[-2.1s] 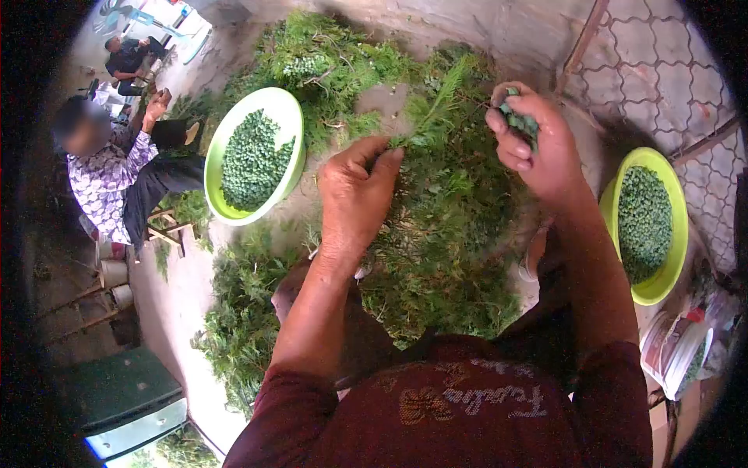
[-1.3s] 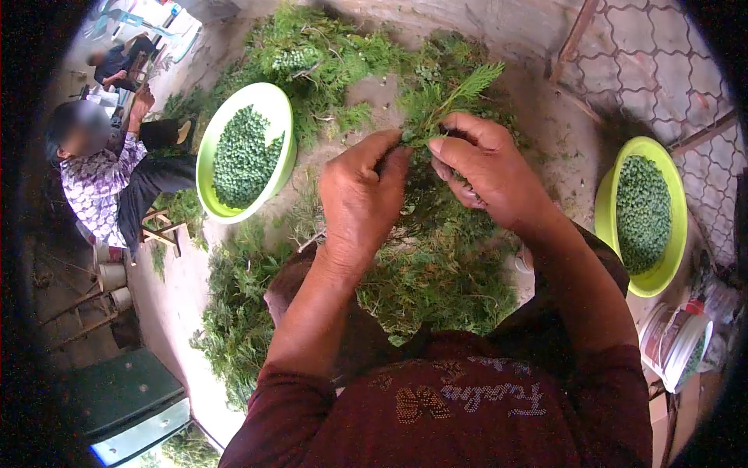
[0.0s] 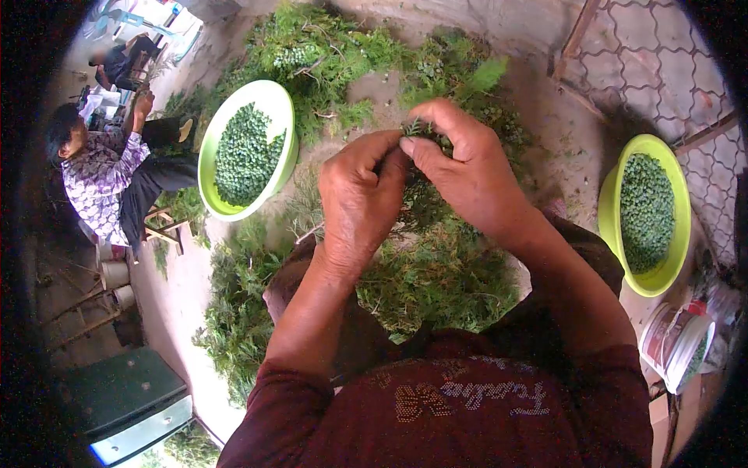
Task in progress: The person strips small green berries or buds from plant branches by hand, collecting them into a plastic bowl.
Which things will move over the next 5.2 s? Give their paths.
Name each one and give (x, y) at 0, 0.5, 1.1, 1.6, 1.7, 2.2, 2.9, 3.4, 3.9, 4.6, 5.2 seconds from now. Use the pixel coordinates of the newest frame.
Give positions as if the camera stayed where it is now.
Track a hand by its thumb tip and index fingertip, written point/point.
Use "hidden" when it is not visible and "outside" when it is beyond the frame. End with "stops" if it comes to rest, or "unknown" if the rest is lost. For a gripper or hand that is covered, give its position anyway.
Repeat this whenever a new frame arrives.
leafy green cypress branch: (418, 136) (394, 132) (407, 130) (402, 157) (401, 156) (406, 141) (427, 135) (419, 125) (419, 123) (415, 129) (427, 129)
handful of green berries: (444, 145) (487, 135) (461, 128) (502, 132) (512, 125) (494, 129) (469, 167) (467, 156) (454, 159) (483, 142) (484, 142)
left hand: (401, 153)/(397, 137) (382, 135)/(390, 124) (406, 144)/(408, 133) (378, 133)/(385, 146) (379, 130)/(383, 146) (378, 124)/(381, 136) (458, 145)/(460, 133) (438, 126)/(441, 115) (430, 132)/(432, 131) (437, 140)/(438, 138) (457, 138)/(461, 128)
right hand: (411, 141)/(417, 116) (496, 80)/(473, 103) (423, 128)/(423, 109) (496, 85)/(474, 94) (513, 76)/(491, 90) (498, 75)/(465, 103) (477, 101)/(444, 132) (472, 103)/(450, 127) (448, 116)/(437, 137) (481, 101)/(478, 116) (457, 126)/(465, 100)

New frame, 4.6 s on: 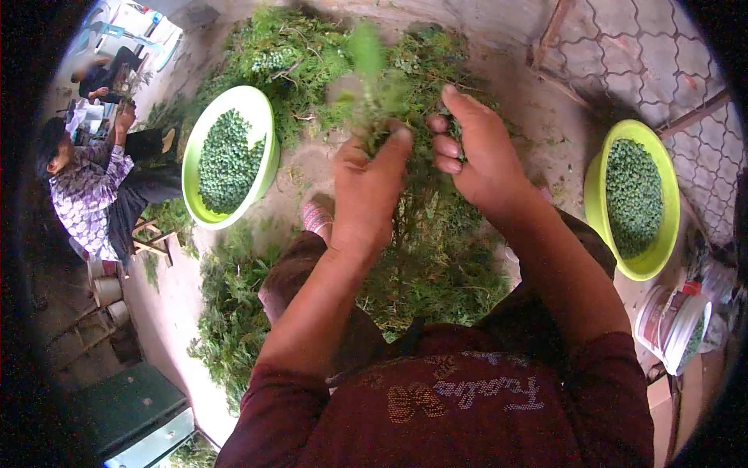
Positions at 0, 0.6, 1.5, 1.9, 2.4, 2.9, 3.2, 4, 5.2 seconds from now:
leafy green cypress branch: (383, 123) (395, 123) (343, 134) (381, 150) (387, 138) (380, 149) (383, 150) (383, 159) (385, 157)
handful of green berries: (455, 132) (454, 131) (453, 129) (447, 139) (438, 151) (489, 100) (430, 142) hidden hidden
left hand: (406, 133)/(407, 131) (426, 129)/(429, 119) (307, 116)/(332, 149) (341, 143)/(354, 192) (363, 132)/(377, 146) (354, 142)/(365, 159) (365, 143)/(378, 163) (348, 143)/(364, 160) (347, 139)/(362, 156)
right hand: (450, 91)/(448, 107) (426, 117)/(434, 91) (442, 75)/(433, 107) (401, 121)/(388, 110) (411, 107)/(402, 133) (487, 55)/(477, 82) (394, 138)/(392, 111) (405, 138)/(392, 133) (449, 91)/(437, 103)

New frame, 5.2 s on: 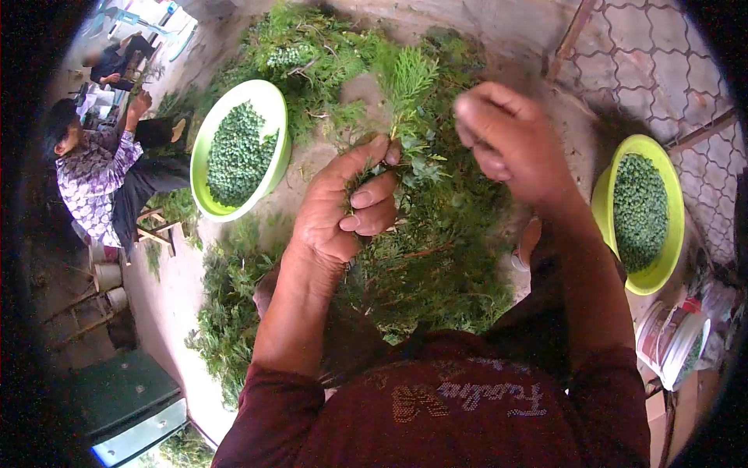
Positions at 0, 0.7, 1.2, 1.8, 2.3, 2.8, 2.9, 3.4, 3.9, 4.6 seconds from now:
leafy green cypress branch: (409, 158) (413, 163) (415, 158) (403, 157) (436, 190) (438, 186) (443, 180) (422, 173) (425, 171) (419, 174)
left hand: (371, 138)/(386, 155) (380, 141)/(394, 160) (397, 146)/(409, 164) (370, 135)/(385, 145) (433, 159)/(422, 148) (431, 146)/(431, 146) (429, 144)/(431, 144) (418, 152)/(425, 138) (417, 156)/(426, 139) (407, 160)/(411, 133)
right hand: (476, 97)/(462, 109) (487, 97)/(486, 99) (428, 149)/(434, 139) (532, 85)/(515, 100) (688, 187)/(684, 188) (670, 182)/(668, 191) (644, 145)/(632, 142) (447, 161)/(443, 152) (472, 132)/(460, 143) (459, 147)/(447, 156)

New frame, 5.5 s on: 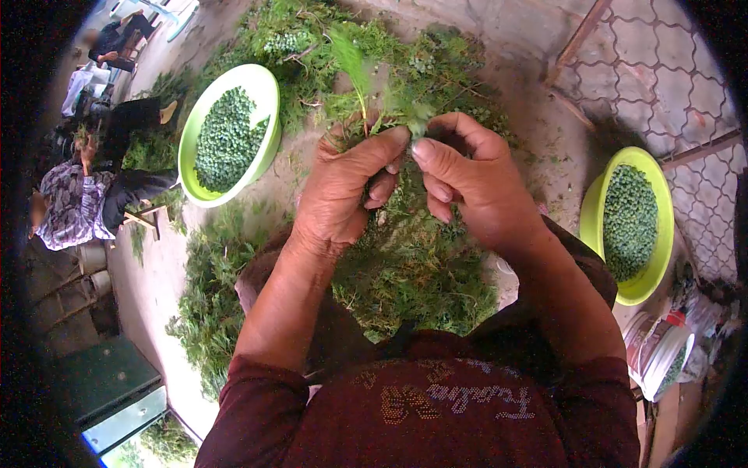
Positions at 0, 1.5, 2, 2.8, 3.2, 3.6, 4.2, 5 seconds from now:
leafy green cypress branch: (400, 158) (403, 147) (383, 167) (423, 169) (400, 173) (394, 174) (392, 179) (388, 175)
handful of green berries: hidden (441, 166) (446, 156) (452, 158) (456, 159) (442, 150) (494, 122) (459, 179)
left hand: (396, 133)/(396, 134) (419, 139)/(407, 127) (397, 132)/(389, 125) (423, 162)/(425, 129) (416, 136)/(402, 124) (409, 143)/(399, 131) (399, 147)/(396, 149) (404, 154)/(412, 150)
right hand: (421, 147)/(418, 143) (454, 130)/(417, 143) (457, 132)/(429, 141) (447, 165)/(435, 141) (465, 135)/(447, 138) (456, 126)/(431, 136) (499, 99)/(488, 110) (433, 145)/(425, 150)

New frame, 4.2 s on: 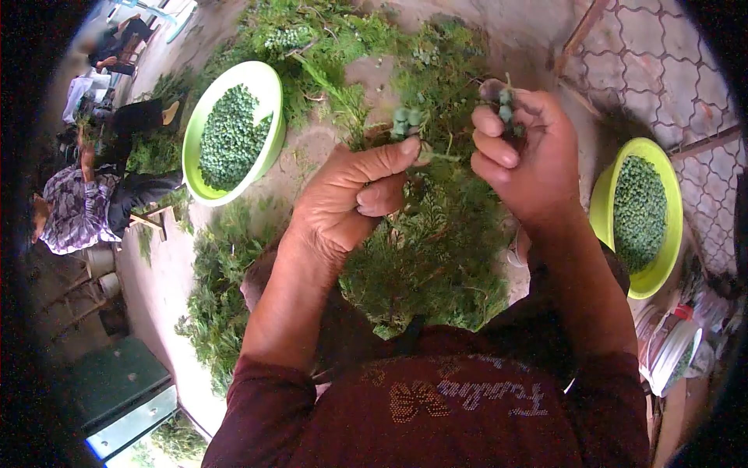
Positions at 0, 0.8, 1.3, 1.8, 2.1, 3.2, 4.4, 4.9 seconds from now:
leafy green cypress branch: (403, 175) (399, 171) (391, 187) (407, 176) (400, 178) (393, 174) (387, 169) (356, 194)
handful of green berries: (508, 115) (473, 174) (524, 103) (453, 176) (442, 182) (435, 172) hidden (499, 129)
left hand: (410, 142)/(406, 144) (416, 149)/(423, 145) (392, 126)/(406, 146) (393, 133)/(419, 126) (404, 146)/(412, 107) (405, 140)/(414, 104) (367, 106)/(414, 100) (241, 99)/(259, 87)
right hand: (513, 90)/(502, 102) (446, 140)/(436, 145) (531, 63)/(511, 73) (438, 142)/(417, 153) (430, 150)/(416, 150) (427, 129)/(411, 146) (396, 155)/(398, 133) (520, 82)/(492, 101)

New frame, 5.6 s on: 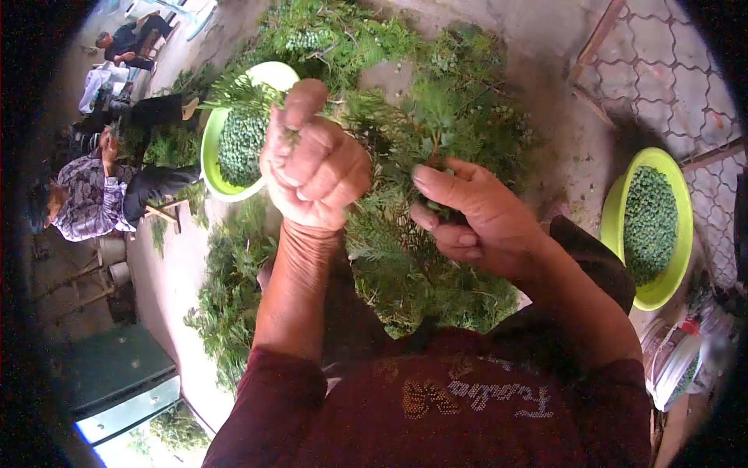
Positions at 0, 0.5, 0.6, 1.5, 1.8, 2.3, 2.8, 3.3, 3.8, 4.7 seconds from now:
leafy green cypress branch: (397, 181) (453, 122) (449, 131) (442, 180) (458, 181) (450, 217) (431, 220) (428, 206) (414, 225) (412, 237)
handful of green berries: (444, 211) (476, 153) (473, 157) (721, 209) hidden hidden hidden hidden hidden hidden
left hand: (268, 106)/(275, 127) (383, 131)/(363, 150) (401, 116)/(388, 111) (437, 146)/(429, 120) (452, 146)/(442, 129) (468, 155)/(464, 143) (456, 148)/(455, 143) (447, 145)/(449, 139) (451, 165)/(450, 164) (449, 171)/(445, 158)
right hand: (428, 163)/(428, 198) (467, 119)/(464, 131) (461, 126)/(456, 138) (735, 204)/(724, 198) (691, 236)/(685, 235) (478, 189)/(488, 161) (487, 132)/(481, 125) (481, 117)/(475, 133) (465, 146)/(464, 146) (466, 149)/(463, 163)

